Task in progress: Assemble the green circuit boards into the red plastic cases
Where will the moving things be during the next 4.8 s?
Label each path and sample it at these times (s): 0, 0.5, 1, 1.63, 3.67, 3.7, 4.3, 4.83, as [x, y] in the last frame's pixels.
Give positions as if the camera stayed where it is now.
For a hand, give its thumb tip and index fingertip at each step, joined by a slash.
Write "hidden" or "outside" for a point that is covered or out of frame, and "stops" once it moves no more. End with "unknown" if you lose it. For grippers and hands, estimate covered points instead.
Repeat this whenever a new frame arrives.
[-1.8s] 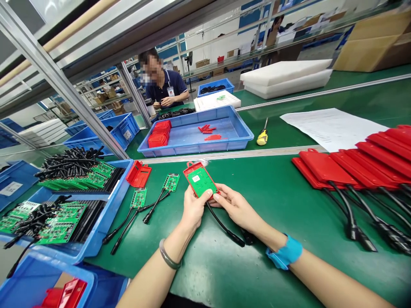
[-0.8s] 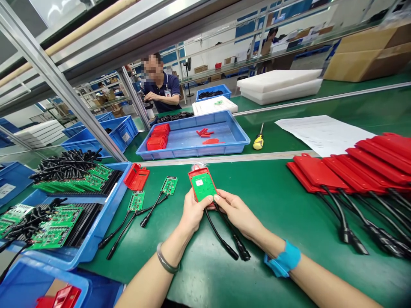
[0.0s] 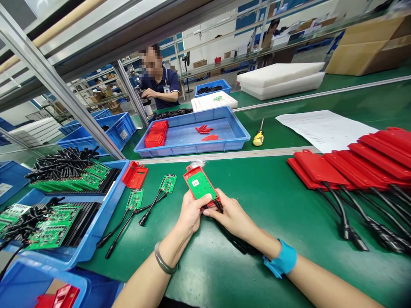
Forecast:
red plastic case: [200, 186] [205, 187] [206, 189] [212, 193] [203, 188] [202, 188] stops
green circuit board with cables: [201, 186] [206, 187] [207, 190] [212, 193] [203, 188] [202, 188] [198, 185] [199, 187]
stack of red plastic lids: [155, 138] [155, 138] [155, 138] [155, 138] [168, 124] [174, 125] [219, 159] [222, 165]
left hand: [213, 194]/[209, 192] [217, 198]/[211, 185] [220, 199]/[211, 188] [224, 205]/[217, 188] [210, 193]/[208, 185] stops
right hand: [204, 210]/[205, 200] [213, 193]/[203, 187] [210, 196]/[203, 191] [214, 193]/[210, 181] [173, 129]/[176, 126] [179, 131]/[182, 127] [221, 156]/[227, 152] [238, 144]/[231, 145]

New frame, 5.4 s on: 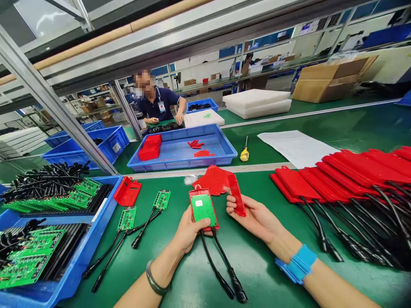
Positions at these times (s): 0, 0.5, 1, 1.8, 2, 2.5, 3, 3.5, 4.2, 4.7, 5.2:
red plastic case: [203, 210] [203, 214] [208, 215] [213, 218] [215, 220] [221, 221] [211, 225] [213, 228] [208, 223] [212, 229] [212, 231]
red plastic lid: [236, 194] [216, 210] [212, 214] [214, 217] [216, 218] [222, 219] [211, 221] [213, 224] [207, 219] [212, 226] [212, 227]
left hand: [213, 219]/[208, 205] [203, 207]/[213, 205] [199, 206]/[213, 208] [208, 215]/[214, 207] [211, 218]/[215, 206] [218, 241]/[228, 229] [212, 228]/[211, 221] [220, 229]/[220, 225] [210, 224]/[209, 219] [219, 234]/[219, 226] [221, 234]/[219, 230]
right hand: [235, 195]/[229, 191] [221, 211]/[220, 207] [216, 217]/[216, 202] [219, 213]/[211, 204] [220, 214]/[207, 212] [221, 216]/[219, 218] [220, 221]/[217, 225] [223, 229]/[220, 228] [218, 230]/[214, 225] [221, 233]/[224, 231] [224, 227]/[221, 230]

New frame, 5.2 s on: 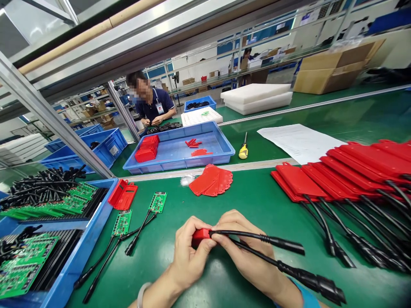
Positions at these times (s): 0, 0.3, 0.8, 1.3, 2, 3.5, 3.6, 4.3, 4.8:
red plastic case: [202, 237] [206, 235] [204, 238] [197, 237] [200, 217] [298, 175] [295, 180] stops
red plastic lid: [202, 233] [205, 229] [202, 233] [197, 232] [200, 216] [298, 173] [296, 179] stops
green circuit board with cables: [157, 203] [157, 203] [157, 203] [157, 203] [157, 203] [157, 203] [157, 203] [204, 207] [196, 206]
red plastic case: [125, 196] [125, 196] [125, 196] [125, 196] [125, 196] [125, 196] [125, 196] [125, 196] [142, 193]
left hand: [214, 239]/[212, 235] [206, 233]/[205, 230] [202, 237]/[202, 232] [214, 259]/[218, 249] [204, 232]/[187, 195] [196, 213]/[200, 210] [196, 214]/[197, 208] [184, 208]/[181, 193] [151, 200]/[144, 200]
right hand: [217, 232]/[212, 236] [211, 240]/[208, 224] [208, 240]/[212, 243] [215, 223]/[207, 236] [217, 224]/[215, 233] [279, 186]/[284, 175] [262, 190]/[262, 178] [219, 238]/[195, 216] [215, 216]/[217, 225]

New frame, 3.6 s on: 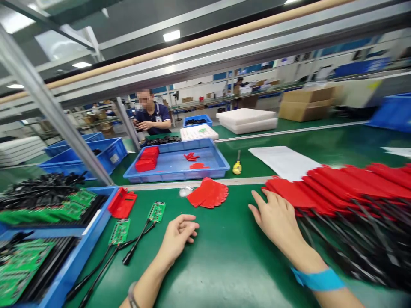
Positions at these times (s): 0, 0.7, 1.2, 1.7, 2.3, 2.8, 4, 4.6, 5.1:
green circuit board with cables: [156, 212] [201, 217] [194, 216] [201, 210] [201, 216] [194, 225] [196, 234] [198, 238] [196, 247]
red plastic case: [125, 204] [125, 204] [142, 202] [160, 204] [187, 223] [189, 224] [192, 231] [195, 236] [194, 246]
left hand: [195, 223]/[195, 218] [183, 216]/[181, 202] [150, 209]/[143, 208] [164, 204]/[159, 200] [195, 230]/[191, 210] [193, 224]/[191, 213] [194, 222]/[194, 217] stops
right hand: [253, 203]/[253, 192] [216, 243]/[193, 225] [212, 225]/[214, 233] [217, 218]/[209, 224] [212, 231]/[202, 213] [206, 243]/[194, 228] [209, 237]/[201, 231] [201, 241]/[203, 253] [200, 249]/[206, 262]

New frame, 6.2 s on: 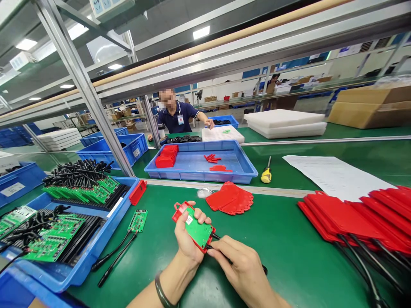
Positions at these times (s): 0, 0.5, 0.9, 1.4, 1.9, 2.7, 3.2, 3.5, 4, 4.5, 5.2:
green circuit board with cables: [197, 229] [197, 231] [194, 228] [195, 229] [203, 235] [210, 216] [216, 221] [219, 217] [233, 220] [235, 225] [239, 222]
red plastic case: [195, 228] [194, 229] [192, 226] [192, 227] [202, 234] [210, 216] [216, 221] [219, 217] [234, 219] [236, 224] [240, 221]
left hand: [188, 210]/[192, 206] [188, 216]/[192, 207] [185, 208]/[191, 204] [185, 212]/[192, 205] [202, 222]/[212, 214] [218, 225]/[218, 221] [222, 231]/[219, 220] [218, 219]/[224, 221] [231, 235]/[221, 227] [236, 239]/[218, 235] [236, 239]/[222, 231]
right hand: [211, 249]/[209, 253] [208, 243]/[206, 266] [221, 246]/[216, 244] [217, 237]/[219, 261] [214, 244]/[212, 248] [219, 238]/[217, 230] [222, 235]/[229, 241] [224, 228]/[226, 234] [228, 225]/[221, 217] [226, 230]/[223, 226] [234, 221]/[224, 218]

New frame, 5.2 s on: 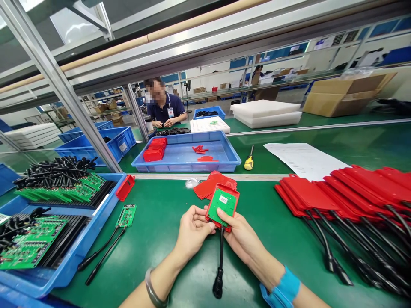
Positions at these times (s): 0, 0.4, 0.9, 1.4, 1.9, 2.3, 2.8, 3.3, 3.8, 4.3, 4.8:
green circuit board with cables: [222, 207] [211, 212] [201, 203] [189, 197] [189, 197] [206, 210] [209, 212] [208, 210] hidden hidden hidden
red plastic case: [223, 206] [211, 212] [201, 203] [189, 197] [189, 197] [206, 210] [209, 212] [209, 216] [218, 220] stops
red plastic lid: hidden hidden hidden [209, 188] [210, 189] [226, 214] [244, 204] [224, 217] [221, 220] stops
left hand: [219, 223]/[207, 217] [216, 219]/[218, 221] [204, 209]/[209, 209] [192, 200]/[195, 201] [191, 201]/[194, 202] [206, 213]/[203, 218] [213, 215]/[215, 218] [216, 215]/[220, 214] [207, 211]/[223, 221] [218, 217]/[226, 219] [218, 220]/[225, 220]
right hand: [217, 207]/[209, 205] [209, 213]/[201, 215] [204, 226]/[198, 205] [199, 196]/[206, 177] [207, 202]/[209, 178] [241, 209]/[226, 187] [249, 192]/[237, 189] [231, 202]/[229, 197] [227, 205]/[226, 198] stops

